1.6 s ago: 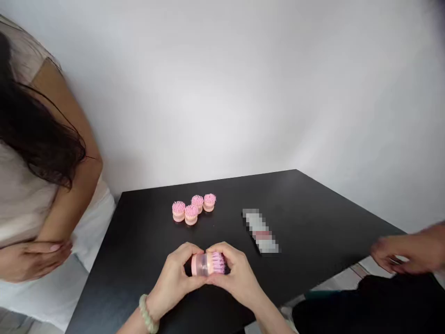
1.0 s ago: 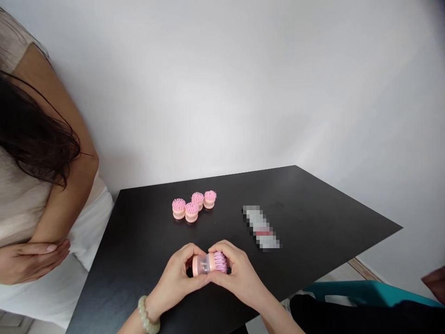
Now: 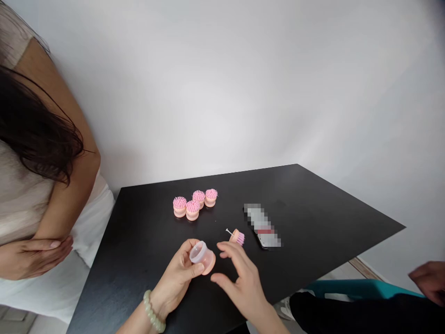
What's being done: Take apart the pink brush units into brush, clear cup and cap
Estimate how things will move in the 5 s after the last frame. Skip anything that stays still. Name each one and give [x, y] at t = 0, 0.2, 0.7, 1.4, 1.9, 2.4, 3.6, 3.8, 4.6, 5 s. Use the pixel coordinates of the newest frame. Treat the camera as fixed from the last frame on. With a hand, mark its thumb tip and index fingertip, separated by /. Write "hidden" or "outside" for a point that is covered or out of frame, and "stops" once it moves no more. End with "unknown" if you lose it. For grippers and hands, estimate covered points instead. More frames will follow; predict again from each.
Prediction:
clear plastic cup: [200, 254] [202, 256] [203, 266] [204, 265] [196, 252] stops
peach round cap: [208, 263] [211, 262] [214, 270] [214, 270] [218, 255] [212, 249] stops
left hand: [207, 265]/[203, 252] [208, 263]/[205, 243] [213, 266]/[205, 260] [212, 261]/[207, 268] [198, 246]/[197, 246] [196, 261]/[199, 239] [186, 266]/[191, 234] [189, 270]/[190, 236] [194, 266]/[195, 247] [194, 261]/[195, 249]
right hand: [213, 268]/[218, 247] [205, 270]/[209, 252] [207, 279]/[211, 258] [206, 281]/[209, 259] [219, 267]/[214, 245] [214, 263]/[208, 237] [252, 275]/[249, 267] [252, 264]/[253, 254] [233, 242]/[241, 224] [236, 241]/[240, 231]

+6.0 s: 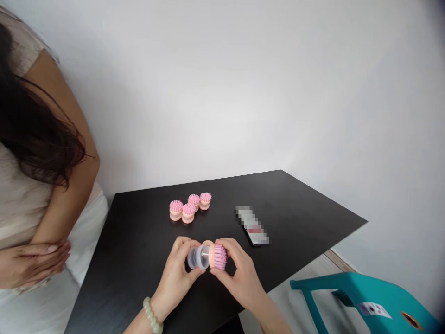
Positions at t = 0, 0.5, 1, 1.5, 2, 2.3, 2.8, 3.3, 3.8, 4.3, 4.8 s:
pink bristle brush head: [218, 257] [233, 239] [226, 242] [226, 237] stops
clear plastic cup: [198, 257] [190, 249] [192, 253] [194, 254] [198, 254] [211, 243] stops
peach round cap: [207, 245] [207, 245] [207, 245] [207, 245] [207, 245] [218, 232] stops
pink bristle brush head: [205, 199] [205, 199] [205, 199] [205, 199] [205, 199] [205, 199] [202, 199] [198, 249] [180, 326] [176, 312] outside
clear plastic cup: [204, 205] [204, 205] [204, 205] [204, 205] [204, 205] [204, 205] [201, 205] [186, 259] [162, 328] [162, 318] outside
peach round cap: [204, 208] [204, 208] [204, 208] [204, 208] [204, 208] [204, 208] [201, 208] [178, 264] [154, 333] [151, 326] outside
left hand: [199, 266]/[200, 252] [191, 256]/[189, 244] [190, 260]/[192, 244] [192, 267]/[193, 240] [198, 263]/[199, 240] [211, 256]/[207, 226] [193, 270]/[195, 237] [193, 274]/[185, 246] outside/[170, 323] [177, 329]/[172, 307] outside
right hand: [215, 267]/[212, 247] [232, 246]/[232, 229] [226, 249]/[222, 231] [223, 254]/[223, 227] [227, 255]/[227, 226] [226, 246]/[223, 218] [195, 197]/[196, 191] [192, 263]/[193, 245] outside/[167, 315] outside/[170, 277] outside

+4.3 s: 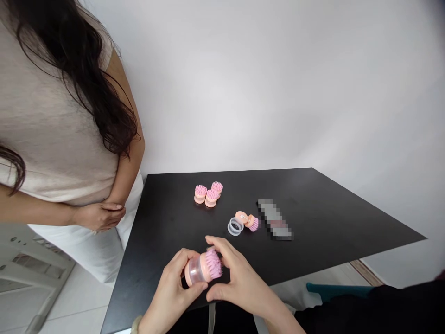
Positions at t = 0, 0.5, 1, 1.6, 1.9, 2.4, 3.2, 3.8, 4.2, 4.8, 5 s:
pink bristle brush head: [211, 265] [214, 295] [209, 239] [196, 235] [196, 235] [196, 235] [196, 235] [196, 235] hidden hidden hidden
clear plastic cup: [196, 270] [197, 295] [182, 269] [188, 258] [195, 261] [198, 272] [186, 261] [171, 247] [175, 240] [169, 245] [169, 243]
peach round cap: [188, 274] [188, 298] [179, 273] [186, 262] [186, 262] [185, 275] [197, 267] [201, 248] [191, 242] [190, 239] [190, 238]
left hand: [209, 280]/[204, 264] [201, 287]/[207, 296] [179, 287]/[185, 265] [194, 268]/[187, 251] [198, 265]/[196, 250] [188, 267]/[195, 269] [192, 269]/[188, 250] [176, 253]/[176, 238] [173, 248]/[179, 231] [165, 251]/[172, 233] [168, 251]/[170, 232]
right hand: [204, 295]/[203, 241] [207, 303]/[201, 301] [209, 252]/[203, 234] [206, 244]/[207, 219] [195, 271]/[190, 248] [202, 284]/[190, 263] [188, 280]/[189, 255] [204, 259]/[196, 242] [192, 252]/[186, 234] [182, 239]/[173, 237] [184, 246]/[171, 233]

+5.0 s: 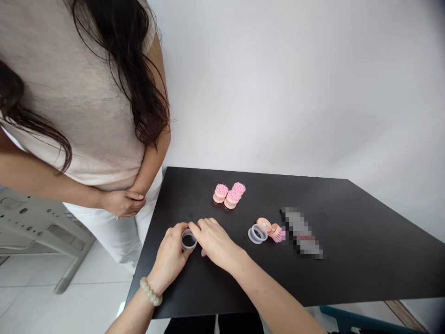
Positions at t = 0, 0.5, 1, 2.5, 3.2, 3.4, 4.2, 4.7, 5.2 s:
clear plastic cup: [188, 239] [195, 237] [202, 240] [206, 235] stops
pink bristle brush head: [221, 191] [221, 191] [221, 191] [215, 182] [207, 290] [208, 302] [226, 324] [246, 312] [270, 307]
clear plastic cup: [220, 198] [220, 198] [220, 198] [220, 188] [218, 292] [219, 298] [237, 311] [257, 313] [281, 309]
peach round cap: [219, 200] [219, 200] [219, 200] [224, 191] [233, 296] [233, 297] [298, 293] [299, 271] [309, 267]
left hand: [187, 247]/[191, 229] [194, 243]/[195, 230] [208, 247]/[212, 228] [226, 183]/[218, 183] [221, 296]/[219, 283] [225, 311]/[219, 293] [234, 302]/[237, 317] [268, 325]/[254, 306] [294, 333]/[277, 292]
right hand: [204, 245]/[191, 230] [215, 251]/[210, 230] [224, 244]/[219, 225] [228, 207]/[230, 185] [235, 314]/[225, 296] outside/[230, 262] [298, 304]/[291, 280] [292, 277]/[293, 250] [286, 324]/[278, 289]

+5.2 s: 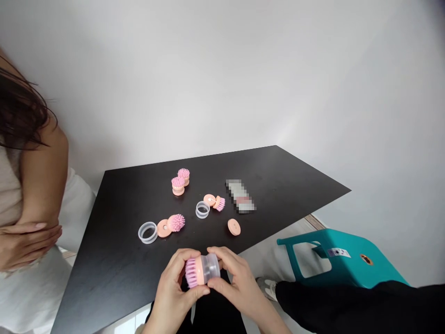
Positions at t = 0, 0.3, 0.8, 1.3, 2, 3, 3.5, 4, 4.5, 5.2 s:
pink bristle brush head: [194, 272] [195, 266] [210, 270] [214, 278] [236, 252] [220, 236] [211, 237] stops
clear plastic cup: [210, 268] [213, 265] [196, 277] [195, 280] [189, 263] [205, 240] [198, 239] [199, 246] stops
left hand: [210, 283]/[202, 257] [208, 289]/[193, 244] [201, 284]/[202, 266] [200, 279]/[203, 273] [192, 256]/[191, 260] [205, 250]/[208, 224] [205, 256]/[208, 225] [198, 254]/[204, 227] [206, 257]/[197, 226] [181, 188]/[178, 179]
right hand: [208, 279]/[203, 254] [205, 281]/[207, 256] [198, 303]/[201, 251] [199, 314]/[201, 250] [227, 264]/[222, 238] [215, 250]/[213, 223] [238, 246]/[244, 223] [237, 235]/[237, 214] [234, 227]/[232, 204] [188, 183]/[175, 168]

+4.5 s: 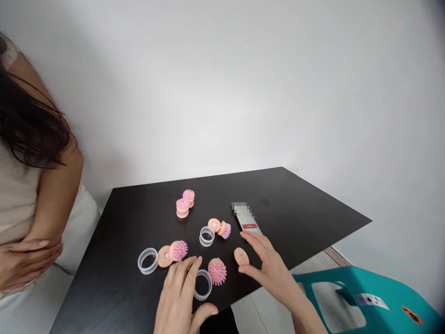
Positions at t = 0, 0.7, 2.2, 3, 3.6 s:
pink bristle brush head: [182, 205] [186, 199] outside [162, 333] [153, 301]
clear plastic cup: [182, 212] hidden outside outside outside
peach round cap: [182, 215] hidden outside outside outside
left hand: [210, 297]/[201, 258] [185, 211]/[183, 200] outside outside outside/[136, 330]
right hand: [242, 260]/[239, 232] [192, 205]/[181, 188] outside outside outside/[138, 317]

